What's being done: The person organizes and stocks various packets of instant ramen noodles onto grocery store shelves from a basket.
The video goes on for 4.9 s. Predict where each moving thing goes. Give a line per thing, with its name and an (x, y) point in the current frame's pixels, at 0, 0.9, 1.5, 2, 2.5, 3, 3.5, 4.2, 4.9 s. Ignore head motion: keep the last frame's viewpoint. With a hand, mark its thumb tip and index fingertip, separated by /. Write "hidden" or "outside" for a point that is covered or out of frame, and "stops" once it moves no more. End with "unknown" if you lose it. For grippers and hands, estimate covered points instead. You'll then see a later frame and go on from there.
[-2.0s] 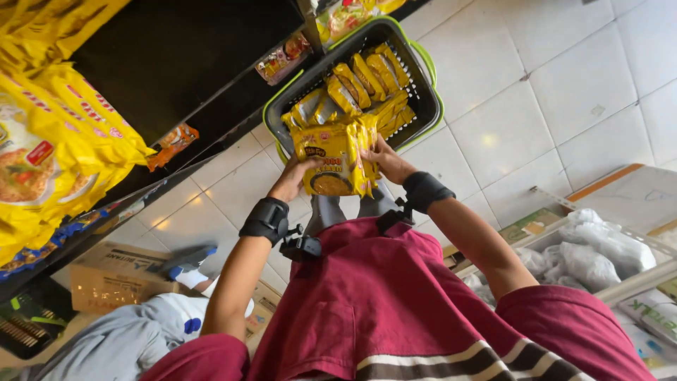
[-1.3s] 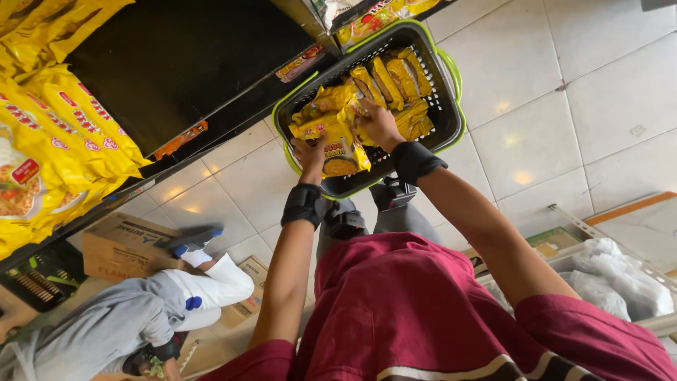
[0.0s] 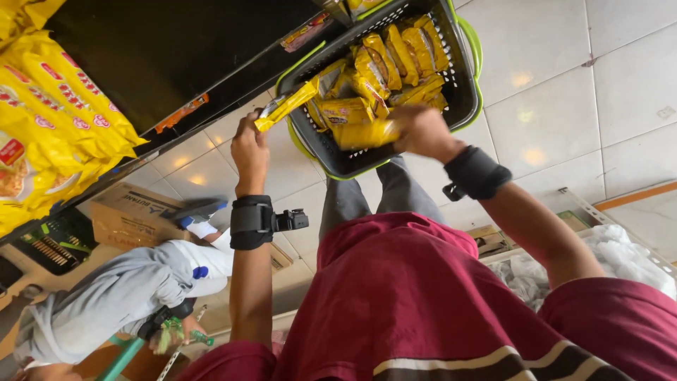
yellow ramen packet: (286, 106) (313, 119) (320, 131) stops
stack of yellow stir-fry ramen packets: hidden hidden hidden outside outside (323, 131) (375, 163) (394, 102) (394, 102)
left hand: (263, 128)/(259, 112) (303, 127)/(294, 128) (303, 168)/(292, 148) (250, 183)/(234, 161) (137, 187)/(84, 165) (291, 264)/(272, 229) (341, 228)/(340, 197) (301, 218)/(287, 191) outside
right hand: (395, 135)/(390, 115) (366, 176)/(368, 165) (359, 109)/(348, 104) outside (283, 25)/(269, 21) (356, 135)/(340, 108) (399, 153)/(401, 129) (424, 79)/(441, 58) outside

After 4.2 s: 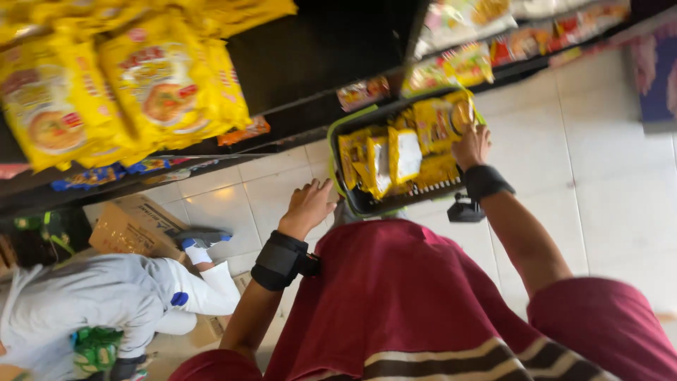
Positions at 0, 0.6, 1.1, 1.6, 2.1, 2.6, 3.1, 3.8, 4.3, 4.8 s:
large stack of yellow stir-fry ramen packets: (243, 13) outside outside outside outside outside outside outside outside (484, 74)
left hand: (333, 204)/(328, 179) (275, 17)/outside outside outside outside outside outside outside (280, 97)/(233, 52) (375, 155)/(353, 103)
right hand: (447, 135)/(461, 125) outside (336, 2)/(342, 17) outside outside unknown

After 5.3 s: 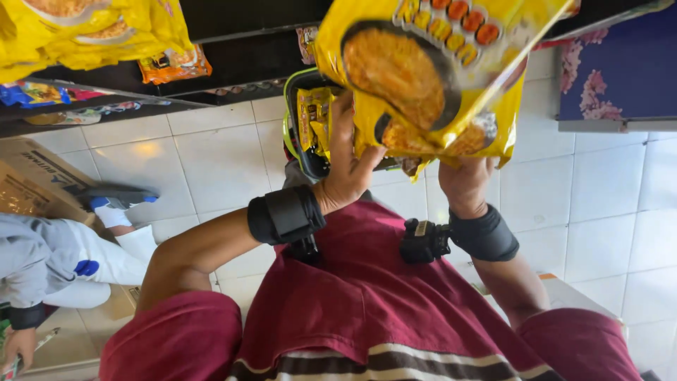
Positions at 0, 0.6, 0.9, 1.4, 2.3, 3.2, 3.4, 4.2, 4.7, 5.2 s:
large stack of yellow stir-fry ramen packets: (434, 85) (430, 106) (429, 94) (464, 76) (473, 83) stops
small bunch of yellow ramen packets: hidden hidden hidden hidden (430, 39) (399, 36) stops
yellow stir-fry cheese ramen packet: hidden hidden hidden hidden (433, 120) (407, 120) (381, 164) (367, 176) (367, 176) (369, 181)
left hand: (381, 141)/(370, 100) (407, 165)/(410, 157) (398, 151)/(406, 145) (445, 83)/(450, 32) (444, 69)/(463, 41) (405, 64)/(419, 43) (389, 92)/(395, 72) (381, 72)/(371, 61) (384, 124)/(386, 111) unknown
right hand: (474, 145)/(480, 107) (461, 140)/(470, 115) (468, 120)/(471, 96) (471, 121)/(485, 89) (448, 149)/(457, 118) (411, 142)/(431, 113) (391, 167)/(386, 149) (383, 155)/(382, 146) (411, 183)/(411, 179) (384, 175)/(386, 173)

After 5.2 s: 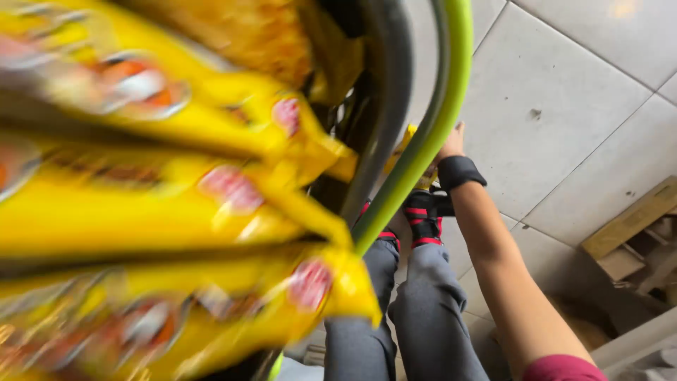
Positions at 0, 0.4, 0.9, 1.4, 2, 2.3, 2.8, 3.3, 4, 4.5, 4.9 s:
yellow stir-fry cheese ramen packet: (413, 153) (473, 177) outside outside outside outside stops
right hand: (424, 142)/(428, 131) (482, 188)/(487, 182) outside (218, 328)/(167, 321) (198, 231)/(164, 226) (282, 319)/(207, 286) outside outside outside outside outside/(24, 345)

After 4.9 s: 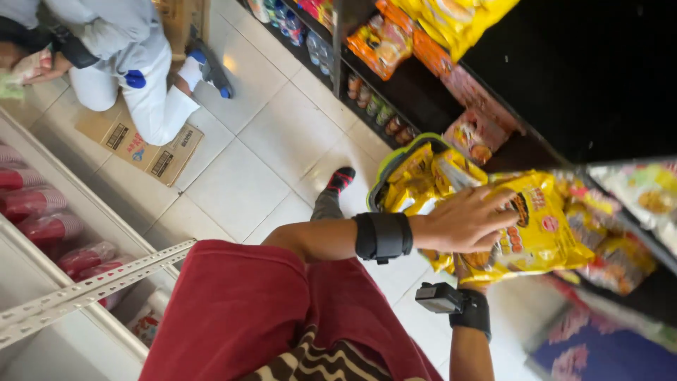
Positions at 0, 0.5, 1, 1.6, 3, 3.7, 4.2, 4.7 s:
thick stack of yellow stir-fry ramen packets: (513, 228) (470, 235) (444, 237) (491, 207) (475, 227) stops
small bunch of yellow ramen packets: hidden hidden hidden hidden (357, 123) (423, 171) (406, 187) (413, 180)
yellow stir-fry cheese ramen packet: hidden hidden hidden hidden (398, 198) (410, 211) (371, 265) (371, 265)
left hand: (496, 238)/(511, 218) (449, 258)/(450, 207) (432, 252)/(427, 211) (478, 196)/(488, 156) (357, 135)/(355, 109) (421, 181)/(446, 178) (400, 209)/(420, 210) (401, 221)/(434, 209)
right hand: (491, 242)/(484, 221) (499, 264)/(492, 249) (470, 259)/(485, 253) (479, 250)/(509, 249) (409, 209)/(403, 188) (427, 228)/(434, 211) (402, 243)/(411, 235) (404, 313)/(408, 304)

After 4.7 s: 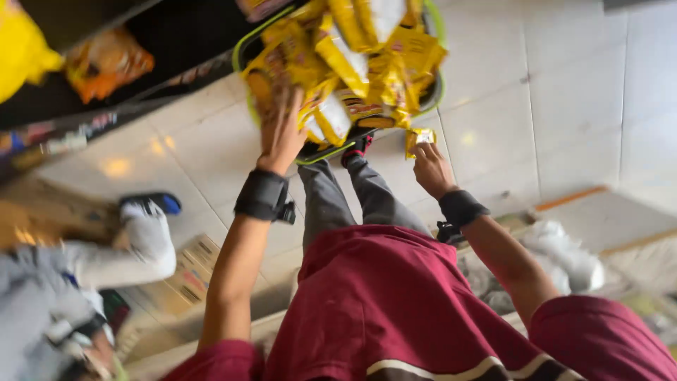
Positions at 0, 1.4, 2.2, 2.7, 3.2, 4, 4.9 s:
small bunch of yellow ramen packets: (286, 69) hidden (300, 63) (300, 63) (300, 63) (300, 63) hidden
yellow stir-fry cheese ramen packet: (420, 141) (387, 148) (481, 132) (378, 108) (361, 110) (342, 112) hidden
stack of yellow Korean cheese ramen packets: hidden hidden (2, 21) (2, 21) (2, 21) (2, 21) outside
right hand: (416, 162)/(408, 153) (397, 155)/(400, 159) (500, 154)/(504, 152) (419, 98)/(419, 93) (385, 95)/(393, 88) outside (119, 65)/(118, 48)

